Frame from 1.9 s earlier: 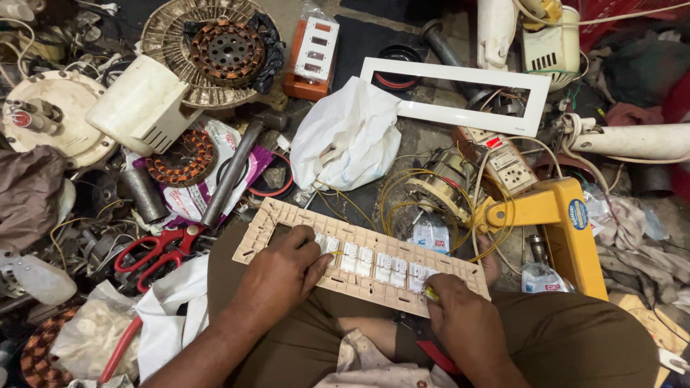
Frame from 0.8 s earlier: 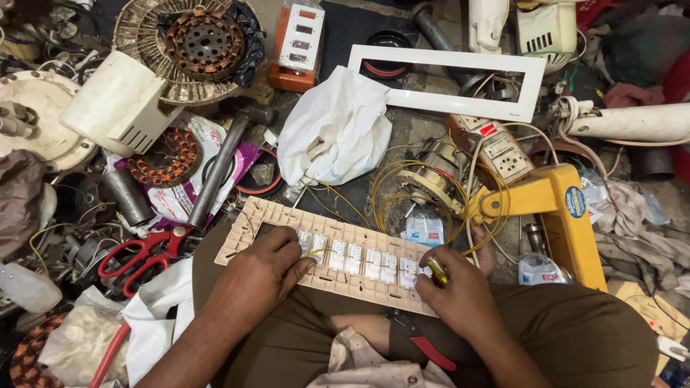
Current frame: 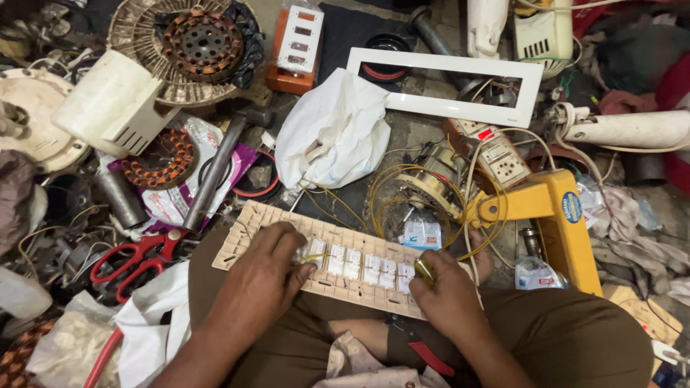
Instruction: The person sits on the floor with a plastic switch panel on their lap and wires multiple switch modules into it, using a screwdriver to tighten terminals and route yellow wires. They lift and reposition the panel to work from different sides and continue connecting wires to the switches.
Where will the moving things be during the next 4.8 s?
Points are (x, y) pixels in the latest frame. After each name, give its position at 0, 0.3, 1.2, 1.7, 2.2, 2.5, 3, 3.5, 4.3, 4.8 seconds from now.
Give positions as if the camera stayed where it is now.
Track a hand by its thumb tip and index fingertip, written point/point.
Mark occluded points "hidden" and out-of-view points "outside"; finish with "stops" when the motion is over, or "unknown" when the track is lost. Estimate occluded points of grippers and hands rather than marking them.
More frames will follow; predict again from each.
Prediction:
yellow-handled screwdriver: (425, 273) (445, 272) (442, 271) (439, 272) (439, 274) (438, 276) (442, 279) (433, 281) (431, 279) (418, 273)
left hand: (311, 267)/(302, 242) (367, 281)/(373, 252) (414, 294)/(427, 261) (410, 288)/(414, 275) (411, 275)/(408, 269) (408, 283)/(409, 272) (406, 290)/(412, 276) (405, 293)/(412, 285) (409, 292)/(414, 281) (361, 279)/(376, 260)
right hand: (418, 282)/(424, 263) (438, 292)/(427, 259) (432, 290)/(420, 260) (431, 293)/(418, 262) (430, 296)/(416, 256) (427, 297)/(416, 257) (432, 302)/(419, 268) (422, 304)/(414, 268) (424, 301)/(415, 270) (409, 287)/(413, 281)

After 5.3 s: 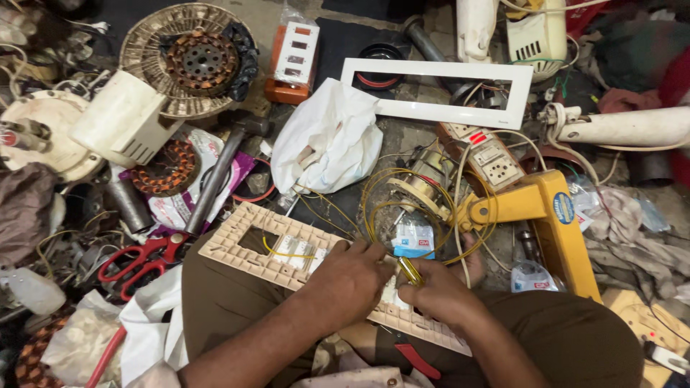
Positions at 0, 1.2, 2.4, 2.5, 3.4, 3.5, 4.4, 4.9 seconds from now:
yellow-handled screwdriver: (411, 271) (412, 274) (416, 278) (415, 279) (414, 288) (421, 288) (462, 309) (454, 316)
left hand: (374, 288)/(382, 275) (380, 290)/(382, 282) (377, 295)/(380, 283) (376, 297)/(380, 286) (377, 295)/(381, 283) (374, 293)/(379, 284) (388, 306)/(397, 289) (387, 312)/(397, 290)
right hand: (402, 290)/(396, 281) (406, 298)/(410, 292) (407, 304)/(412, 290) (407, 301)/(411, 286) (403, 300)/(409, 287) (412, 286)/(422, 281) (454, 315)/(485, 282) (445, 318)/(476, 295)

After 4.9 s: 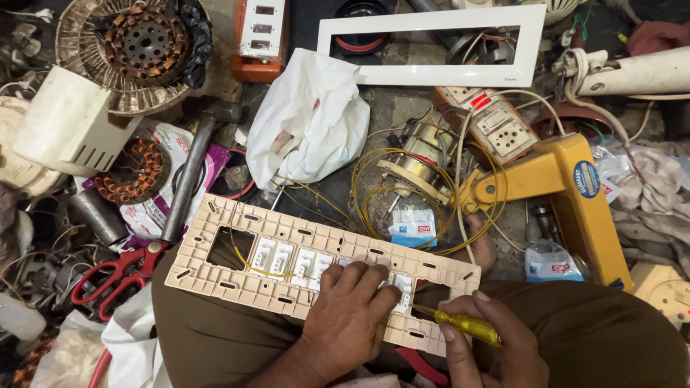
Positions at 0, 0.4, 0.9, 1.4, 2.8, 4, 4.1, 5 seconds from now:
yellow-handled screwdriver: (459, 322) (448, 330) (433, 328) (436, 309) (435, 330) (422, 327) stops
left hand: (385, 315)/(395, 290) (385, 316)/(395, 291) (388, 318)/(398, 297) (388, 311)/(398, 297) (382, 326)/(387, 314) (381, 298)/(387, 284) (380, 297)/(386, 279) (380, 309)/(383, 292)
right hand: (449, 323)/(484, 297) (435, 326)/(451, 318) (424, 335)/(434, 317) (446, 325)/(447, 297) (422, 336)/(425, 313) (401, 333)/(416, 311) (401, 333)/(415, 311) (400, 337)/(417, 319)

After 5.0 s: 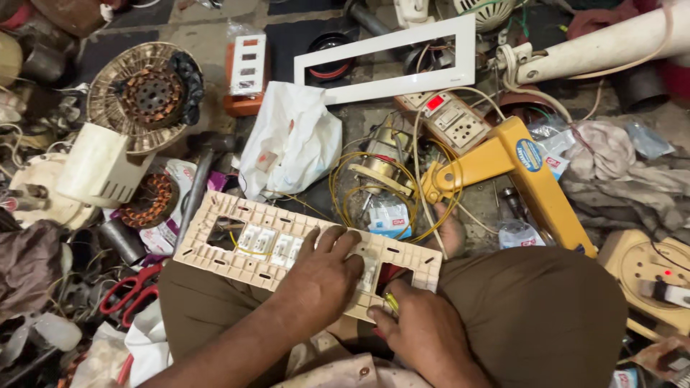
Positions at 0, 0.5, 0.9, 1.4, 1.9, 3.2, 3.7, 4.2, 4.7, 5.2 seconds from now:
beige plastic switch panel: (308, 258) (317, 260) (301, 282) (294, 280) (293, 278) (282, 274) stops
yellow-handled screwdriver: (392, 303) (393, 302) (400, 315) (394, 303) (389, 298) (394, 276) (358, 271) (371, 275) (365, 270) (370, 273)
left hand: (350, 286)/(352, 271) (360, 280)/(362, 270) (356, 313)/(357, 295) (349, 301)/(356, 292) (347, 305)/(356, 289) (339, 306)/(355, 268) (340, 302)/(355, 267) (341, 298)/(354, 268) (340, 299)/(354, 266) (340, 306)/(354, 270)
right hand: (374, 313)/(391, 296) (377, 311)/(394, 296) (381, 329)/(398, 308) (377, 302)/(381, 293) (377, 297)/(383, 288) (399, 285)/(397, 253) (368, 283)/(352, 231) (367, 281)/(363, 237) (376, 280)/(367, 237) (362, 274)/(362, 232)

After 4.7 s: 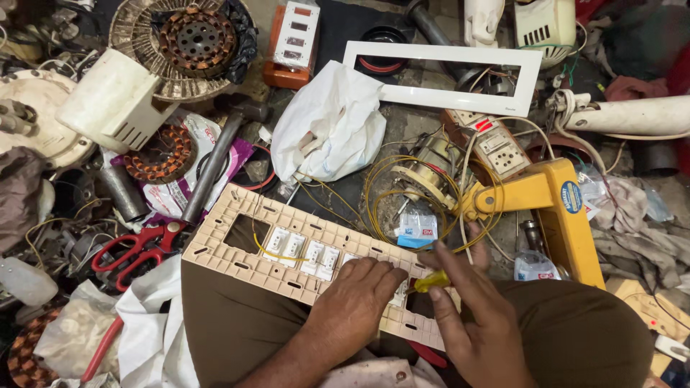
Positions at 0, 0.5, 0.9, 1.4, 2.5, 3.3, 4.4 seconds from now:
beige plastic switch panel: (321, 264) (320, 265) (319, 264) (324, 266) (340, 176) (354, 176) (348, 173)
yellow-handled screwdriver: (431, 281) (437, 285) (440, 290) (449, 286) (411, 236) (461, 273) (422, 246)
left hand: (381, 302)/(401, 272) (378, 308)/(400, 275) (383, 299)/(401, 274) (368, 350)/(370, 338) (382, 233)/(381, 218) (389, 243)/(395, 228) (385, 236)/(386, 222)
right hand: (439, 292)/(443, 250) (424, 284)/(437, 244) (426, 295)/(437, 272) (430, 289)/(443, 270) (417, 250)/(423, 235) (430, 250)/(442, 254) (423, 253)/(426, 257)

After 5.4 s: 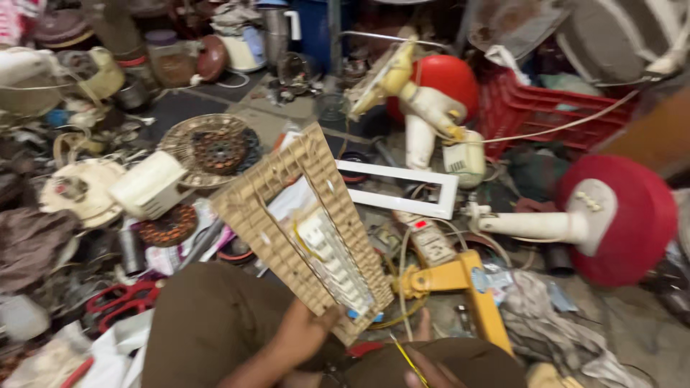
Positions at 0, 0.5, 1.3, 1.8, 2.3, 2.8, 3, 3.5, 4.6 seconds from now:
beige plastic switch panel: (315, 237) (306, 171) (317, 166) (329, 161) (344, 163) (351, 169) (360, 177) (363, 177) (346, 171)
yellow-handled screwdriver: (411, 363) (577, 134) (370, 226) (370, 223) (372, 230) (365, 230) (396, 266) (389, 251) (375, 236)
left hand: (340, 309)/(342, 289) (330, 207)/(329, 190) (346, 218)/(350, 203) (350, 220)/(354, 210) (350, 224)/(354, 213) (349, 227)/(354, 218) (351, 232)/(355, 223) (354, 235)/(357, 226) (348, 227)/(350, 212)
right hand: (403, 354)/(406, 332) (587, 114)/(572, 120) (368, 235)/(363, 211) (369, 235)/(372, 217) (369, 239)/(380, 226) (361, 243)/(371, 233) (383, 247)/(394, 251) (380, 253)/(391, 250) (363, 241)/(378, 234)

